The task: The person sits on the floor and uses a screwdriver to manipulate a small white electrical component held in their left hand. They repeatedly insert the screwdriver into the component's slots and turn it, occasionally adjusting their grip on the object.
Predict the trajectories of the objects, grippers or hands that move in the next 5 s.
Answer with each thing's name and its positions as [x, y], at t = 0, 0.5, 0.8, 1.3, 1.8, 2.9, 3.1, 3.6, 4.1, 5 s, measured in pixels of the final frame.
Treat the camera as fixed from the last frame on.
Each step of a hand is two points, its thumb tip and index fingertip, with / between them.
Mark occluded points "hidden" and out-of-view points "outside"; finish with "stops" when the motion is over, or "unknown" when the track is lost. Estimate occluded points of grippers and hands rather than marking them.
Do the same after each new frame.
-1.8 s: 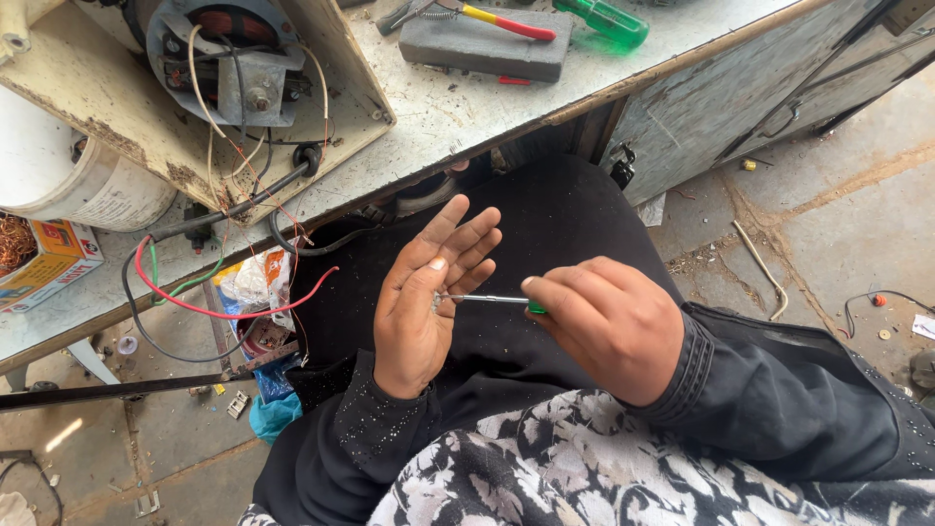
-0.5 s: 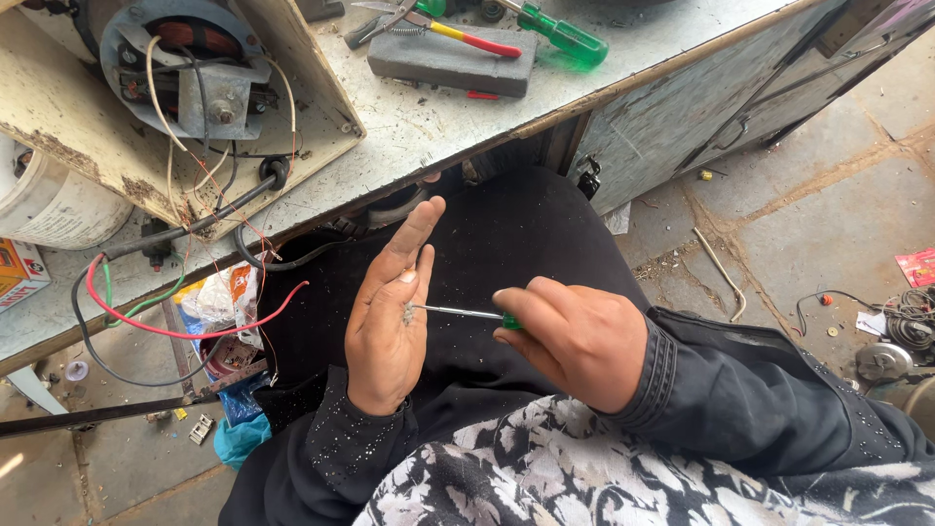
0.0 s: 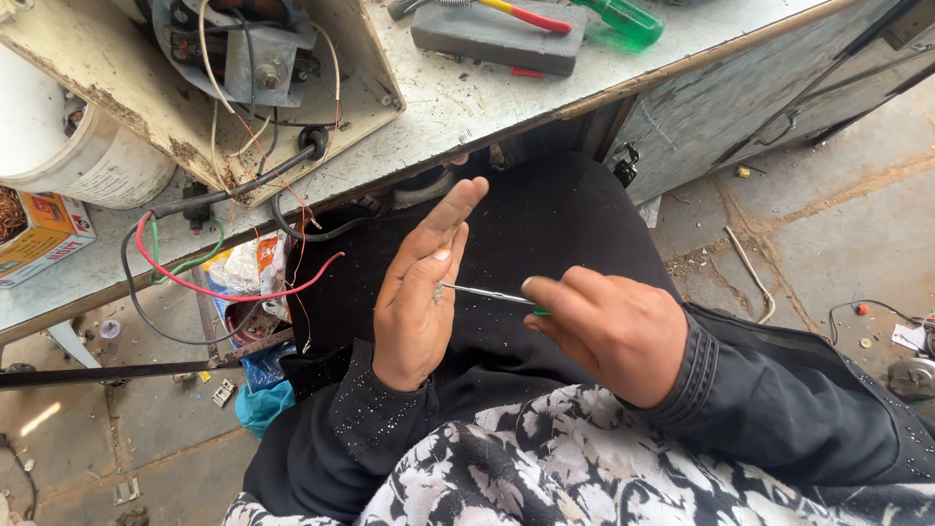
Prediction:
green-handled screwdriver: [532, 305] [537, 300] [529, 305] [528, 305] [526, 302] [523, 300] [576, 267] [525, 309] [526, 320] [510, 307]
small white electrical component: [438, 292] [435, 293] [431, 293] [428, 301] [427, 295] [433, 301] [428, 299] [417, 294] [435, 300] [439, 297]
left hand: [441, 259]/[465, 190] [440, 260]/[466, 193] [434, 259]/[460, 191] [430, 266]/[457, 204] [427, 261]/[454, 203] [436, 268]/[467, 216] [495, 286]/[525, 229] [421, 261]/[452, 203] [439, 267]/[469, 205] [438, 268]/[462, 206]
right hand: [537, 329]/[533, 287] [532, 323]/[544, 288] [538, 327]/[535, 293] [534, 327]/[530, 294] [529, 325]/[525, 284] [559, 321]/[523, 286] [610, 294]/[581, 262] [536, 338]/[526, 303] [531, 344]/[521, 313] [530, 337]/[510, 298]

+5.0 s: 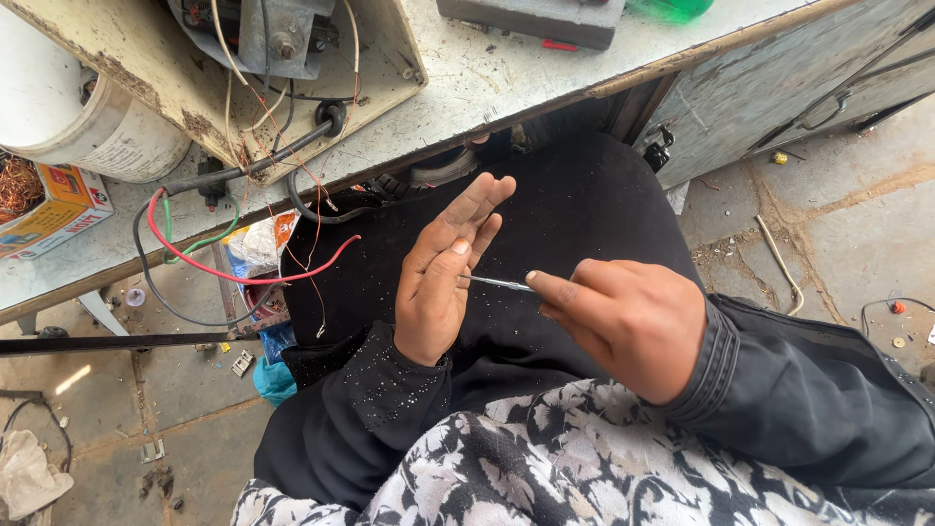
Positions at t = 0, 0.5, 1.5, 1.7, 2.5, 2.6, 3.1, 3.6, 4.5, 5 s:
green-handled screwdriver: [532, 288] [537, 288] [548, 275] [556, 282] [551, 282] [551, 282] [541, 283] [547, 284] [548, 279] [571, 255]
right hand: [551, 319]/[532, 279] [561, 314]/[537, 280] [571, 296]/[547, 260] [565, 302]/[555, 259] [570, 296]/[552, 265] [571, 297]/[550, 271] [560, 307]/[536, 273] [573, 311]/[533, 279] [581, 299]/[548, 270] [578, 271]/[568, 253]

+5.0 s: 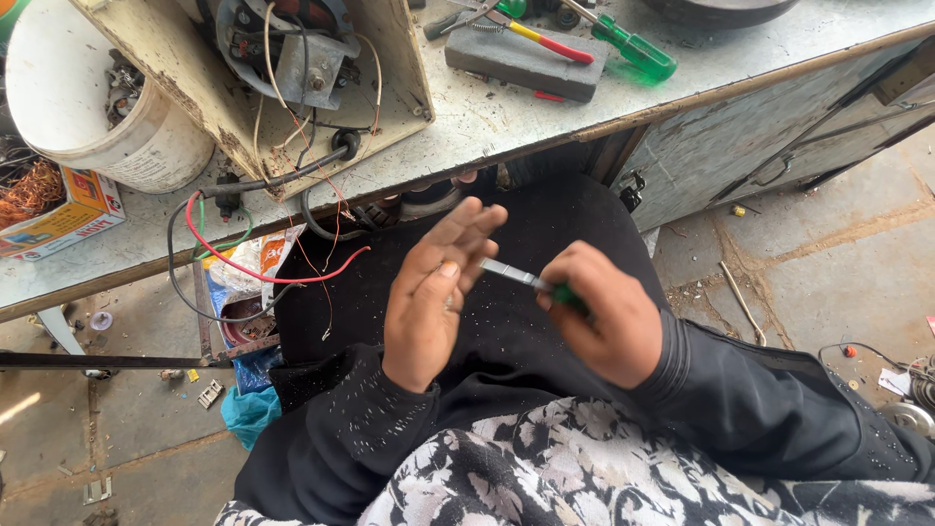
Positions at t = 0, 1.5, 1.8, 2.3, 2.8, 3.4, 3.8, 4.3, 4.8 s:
green-handled screwdriver: [549, 288] [533, 328] [530, 328] [530, 314] [532, 304] [531, 305] [542, 312] stops
left hand: [445, 277]/[464, 216] [438, 251]/[467, 202] [435, 250]/[464, 201] [457, 259]/[483, 209] [461, 263]/[484, 214] [458, 257]/[489, 217] [443, 256]/[495, 219] stops
right hand: [555, 303]/[547, 285] [537, 341]/[515, 321] [536, 342]/[514, 322] [541, 336]/[516, 299] [556, 328]/[529, 297] [551, 333]/[531, 297] [557, 334]/[542, 299] [566, 336]/[539, 301] [564, 335]/[536, 304]

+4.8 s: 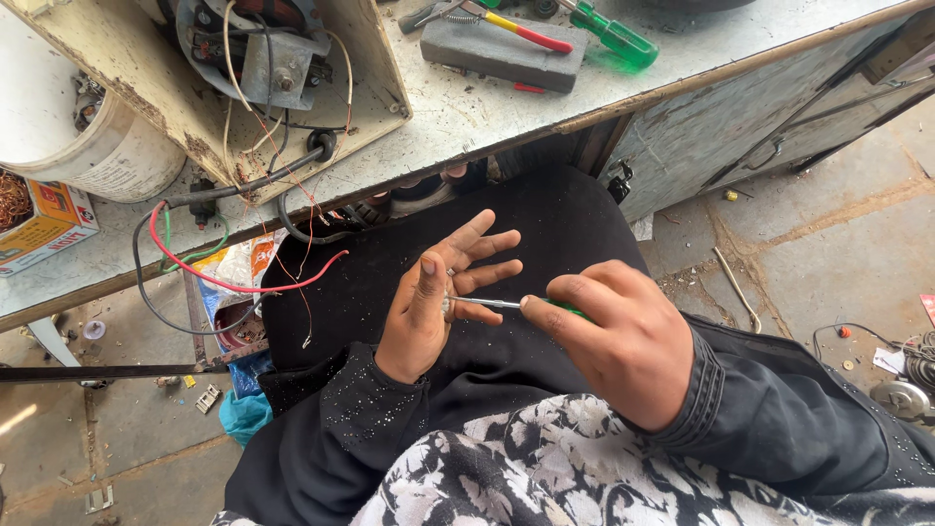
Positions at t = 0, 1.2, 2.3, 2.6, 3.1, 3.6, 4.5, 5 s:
green-handled screwdriver: [529, 305] [541, 304] [527, 304] [539, 308] [549, 305] [555, 301] [547, 302] [543, 309]
small white electrical component: [446, 304] [452, 301] [450, 301] [449, 301] [460, 298] [466, 292] [456, 285] [453, 289]
left hand: [424, 254]/[482, 213] [435, 251]/[485, 213] [435, 251]/[485, 213] [432, 250]/[486, 211] [441, 249]/[497, 211] [441, 241]/[502, 204] [424, 230]/[505, 210] [422, 231]/[506, 216]
right hand: [556, 331]/[526, 300] [542, 323]/[540, 291] [551, 325]/[528, 291] [540, 333]/[542, 294] [549, 332]/[550, 288] [565, 323]/[552, 281] [567, 322]/[544, 292] [548, 330]/[538, 293]

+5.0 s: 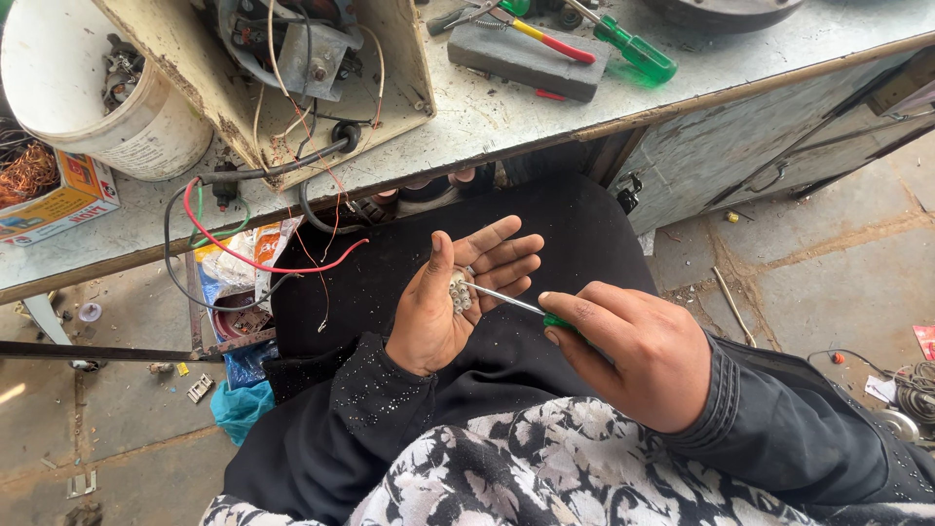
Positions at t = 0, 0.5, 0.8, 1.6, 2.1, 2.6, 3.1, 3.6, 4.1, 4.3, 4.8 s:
green-handled screwdriver: [548, 316] [542, 311] [542, 300] [538, 313] [536, 306] [562, 297] [562, 300] [549, 280] [538, 286] [545, 301] [553, 289]
small white electrical component: [459, 292] [461, 299] [468, 305] [453, 298] [456, 281] [470, 271] [466, 266] hidden hidden hidden hidden
left hand: [432, 233]/[514, 224] [438, 249]/[504, 222] [456, 255]/[512, 236] [453, 245]/[491, 222] [440, 224]/[481, 189] [441, 217]/[486, 162] [445, 212]/[504, 163] [446, 218]/[499, 182] [454, 234]/[501, 195] stops
right hand: [552, 336]/[544, 299] [549, 331]/[537, 293] [568, 326]/[535, 291] [552, 340]/[533, 289] [547, 327]/[527, 284] [573, 319]/[552, 277] [574, 323]/[550, 268] [567, 311]/[529, 274] [568, 310]/[534, 278] [553, 326]/[532, 283] [551, 309]/[549, 266]

